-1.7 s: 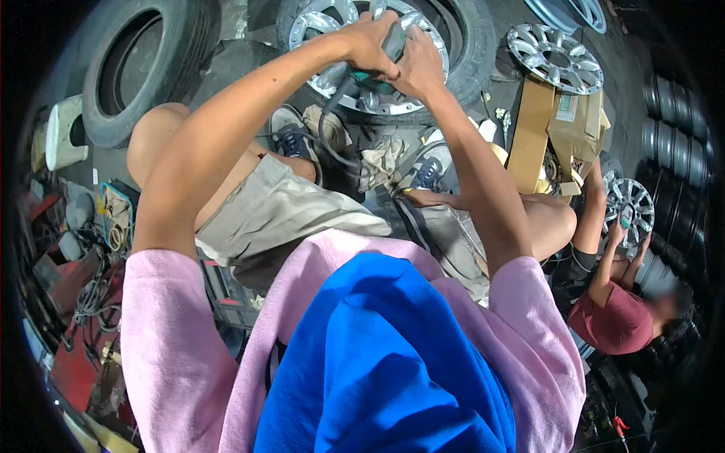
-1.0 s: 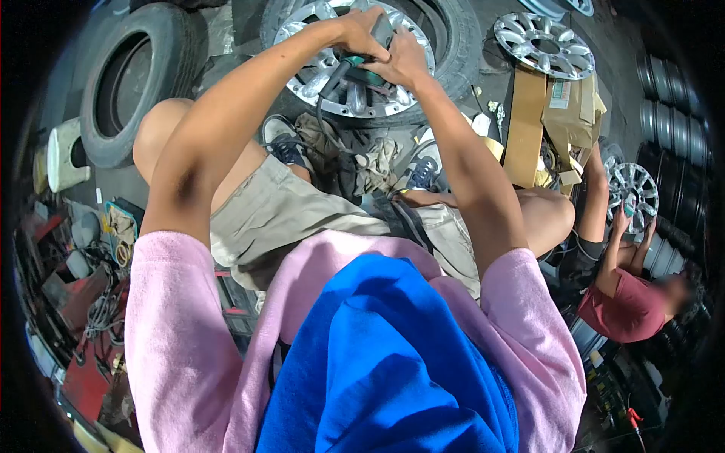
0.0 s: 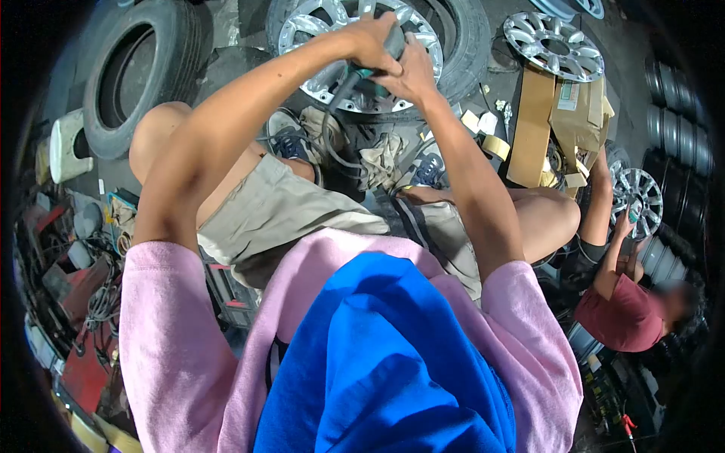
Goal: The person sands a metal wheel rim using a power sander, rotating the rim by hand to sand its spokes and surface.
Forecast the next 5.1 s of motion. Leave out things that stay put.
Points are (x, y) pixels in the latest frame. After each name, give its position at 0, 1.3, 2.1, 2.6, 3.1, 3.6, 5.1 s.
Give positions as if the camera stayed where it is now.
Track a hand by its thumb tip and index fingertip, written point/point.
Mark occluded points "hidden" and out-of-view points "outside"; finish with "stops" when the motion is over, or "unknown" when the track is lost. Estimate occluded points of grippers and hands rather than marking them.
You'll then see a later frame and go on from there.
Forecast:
silver spoked wheel rim: (360, 51) (360, 51) (360, 51) (360, 51) (361, 46) (363, 50) (362, 66)
green and grey power sander: (386, 51) (353, 39) (387, 110) (398, 55) (393, 63) (429, 123) (445, 88)
left hand: (394, 71)/(392, 21) (363, 61)/(370, 17) (403, 144)/(434, 108) (403, 66)/(414, 26) (354, 33)/(335, 15) (350, 83)/(315, 45) (320, 24)/(305, 11)
right hand: (366, 79)/(391, 45) (353, 69)/(375, 35) (392, 129)/(418, 105) (383, 66)/(405, 43) (376, 78)/(400, 53) (407, 129)/(446, 106) (435, 101)/(453, 60)

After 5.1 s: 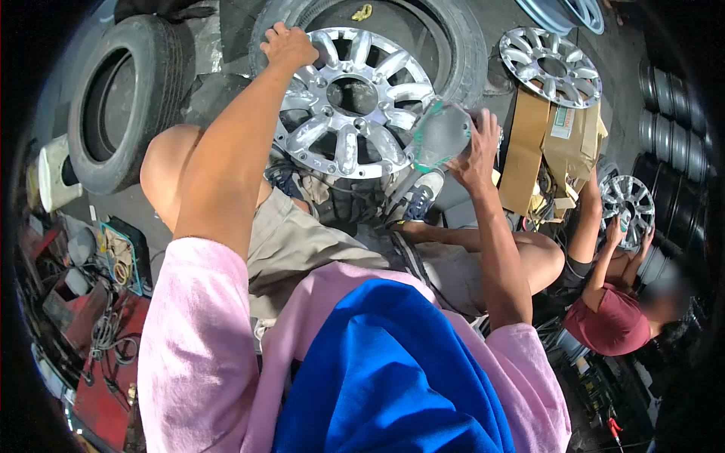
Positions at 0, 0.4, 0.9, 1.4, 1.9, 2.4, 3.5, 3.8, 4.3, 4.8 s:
silver spoked wheel rim: (352, 97) (353, 96) (379, 122) (402, 155) (405, 156) (402, 151) stops
green and grey power sander: (439, 136) (433, 136) (456, 149) (475, 155) (478, 141) (476, 140) (462, 121) (461, 115) (459, 106) (455, 108)
left hand: (308, 53)/(292, 36) (318, 36)/(290, 25) (353, 45)/(336, 48) (368, 73)/(356, 80) (362, 53)/(355, 71) (360, 50)/(352, 68) (378, 27)/(367, 51) (379, 23)/(388, 52) (380, 25)/(382, 53) (381, 24)/(380, 54)
right hand: (429, 150)/(450, 106) (426, 147)/(446, 113) (436, 148)/(475, 141) (461, 148)/(487, 151) (464, 135)/(485, 147) (461, 135)/(485, 149) (446, 133)/(481, 128) (446, 128)/(483, 119) (442, 118)/(485, 113) (437, 124)/(477, 116)

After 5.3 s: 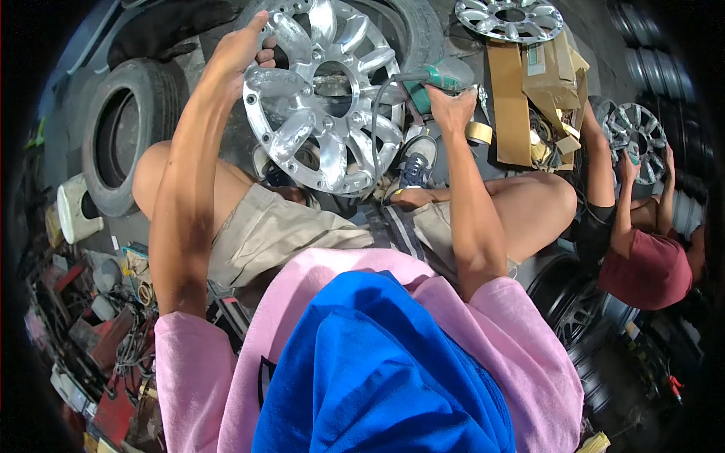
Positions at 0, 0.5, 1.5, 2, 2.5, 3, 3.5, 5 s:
silver spoked wheel rim: (330, 89) (329, 90) (331, 82) (340, 81) (340, 82) (336, 85) (333, 89) (339, 78)
green and grey power sander: (442, 80) (436, 84) (419, 88) (420, 82) (411, 65) (422, 67) (438, 84) (436, 84)
left hand: (267, 14)/(274, 34) (259, 22)/(264, 38) (280, 5)/(284, 22) outside/(303, 12) (278, 3)/(282, 17) (270, 12)/(276, 25) (263, 18)/(271, 32) outside/(303, 11)
right hand: (423, 80)/(452, 77) (422, 88)/(447, 73) (398, 94)/(431, 71) (393, 83)/(436, 71) (405, 78)/(429, 74) (415, 74)/(439, 73) (417, 84)/(450, 77) (410, 85)/(450, 77)

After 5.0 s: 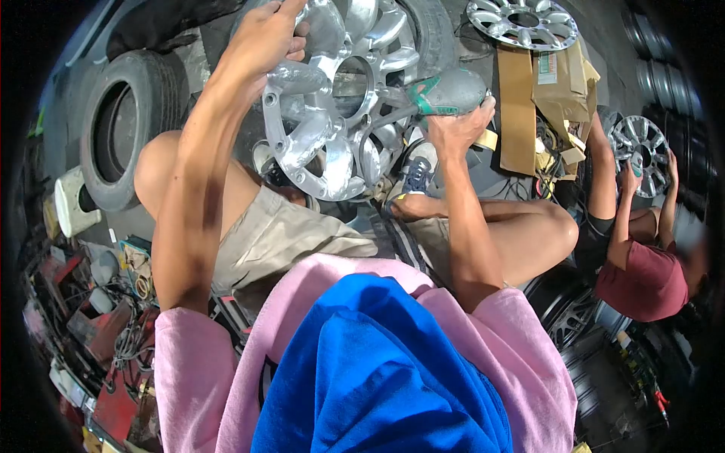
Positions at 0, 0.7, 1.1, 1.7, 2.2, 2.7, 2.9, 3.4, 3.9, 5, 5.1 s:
green and grey power sander: (447, 94) (439, 87) (444, 81) (457, 99) (432, 102) (437, 100) (453, 107) (462, 103) (450, 92) (421, 103) (411, 98)
left hand: outside/(312, 12) outside/(304, 16) outside/(299, 18) (274, 10)/(280, 25) (294, 1)/(302, 17) outside/(323, 18) outside/(326, 19) outside/(320, 20) (290, 4)/(299, 19) (275, 10)/(280, 20) (276, 10)/(279, 19)
right hand: (420, 93)/(463, 87) (414, 88)/(454, 86) (423, 84)/(452, 74) (431, 100)/(457, 92) (418, 114)/(439, 87) (416, 102)/(441, 92) (428, 110)/(457, 99) (435, 97)/(467, 99) (425, 94)/(455, 88) (411, 111)/(432, 86) (404, 104)/(427, 82)

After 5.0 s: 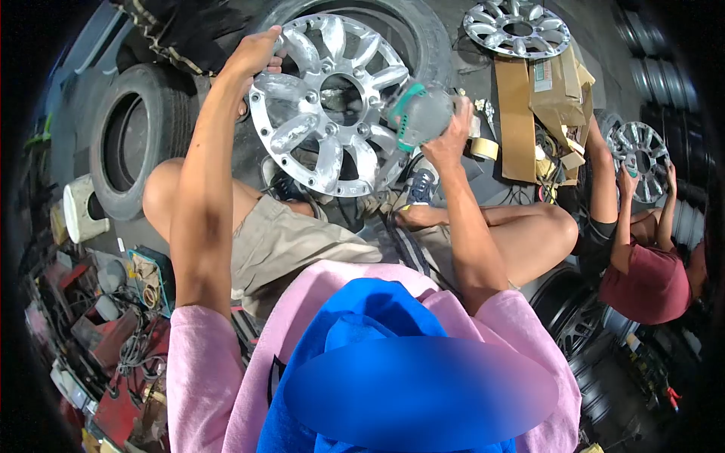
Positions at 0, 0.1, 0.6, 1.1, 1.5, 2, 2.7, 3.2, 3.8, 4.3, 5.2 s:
green and grey power sander: (420, 114) (411, 110) (415, 103) (423, 86) (422, 88) (420, 85) (414, 104) (418, 111) (425, 118) (433, 115) (461, 121)
left hand: (281, 28)/(286, 38) (283, 28)/(285, 37) (287, 22)/(293, 37) (288, 14)/(290, 39) (291, 14)/(293, 32) (278, 29)/(281, 45) (279, 24)/(282, 38) (280, 27)/(284, 41) (281, 27)/(285, 42) (283, 30)/(290, 39) (300, 47)/(289, 63)
right hand: (412, 122)/(430, 98) (405, 117)/(425, 94) (410, 110)/(427, 94) (415, 95)/(441, 83) (417, 101)/(434, 87) (420, 99)/(438, 84) (420, 114)/(428, 90) (417, 120)/(423, 84) (423, 124)/(432, 87) (425, 120)/(440, 98) (445, 108)/(472, 116)

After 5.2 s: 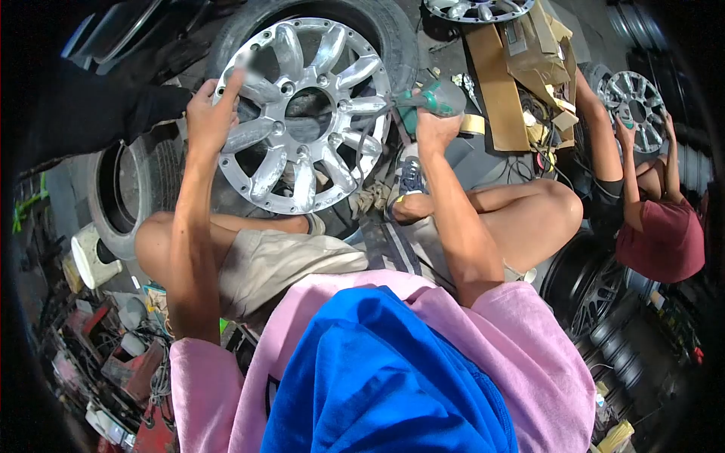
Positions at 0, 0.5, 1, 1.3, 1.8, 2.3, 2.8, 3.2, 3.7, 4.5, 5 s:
green and grey power sander: (434, 102) (432, 94) (433, 92) (421, 83) (455, 71) (455, 90) (427, 89) (427, 87) (425, 80) (391, 74) (416, 92)
left hand: (242, 71)/(239, 87) (240, 76)/(237, 92) (239, 77)/(236, 93) (239, 75)/(237, 91) (229, 84)/(231, 98) (239, 70)/(237, 86) stops
right hand: (413, 92)/(446, 94) (417, 91)/(448, 91) (416, 89)/(454, 93) (406, 86)/(438, 82) (466, 56)/(448, 49) (448, 74)/(468, 79) (411, 90)/(446, 90) (410, 89)/(453, 87) (404, 81)/(449, 82) (376, 85)/(417, 72) (398, 87)/(432, 85)

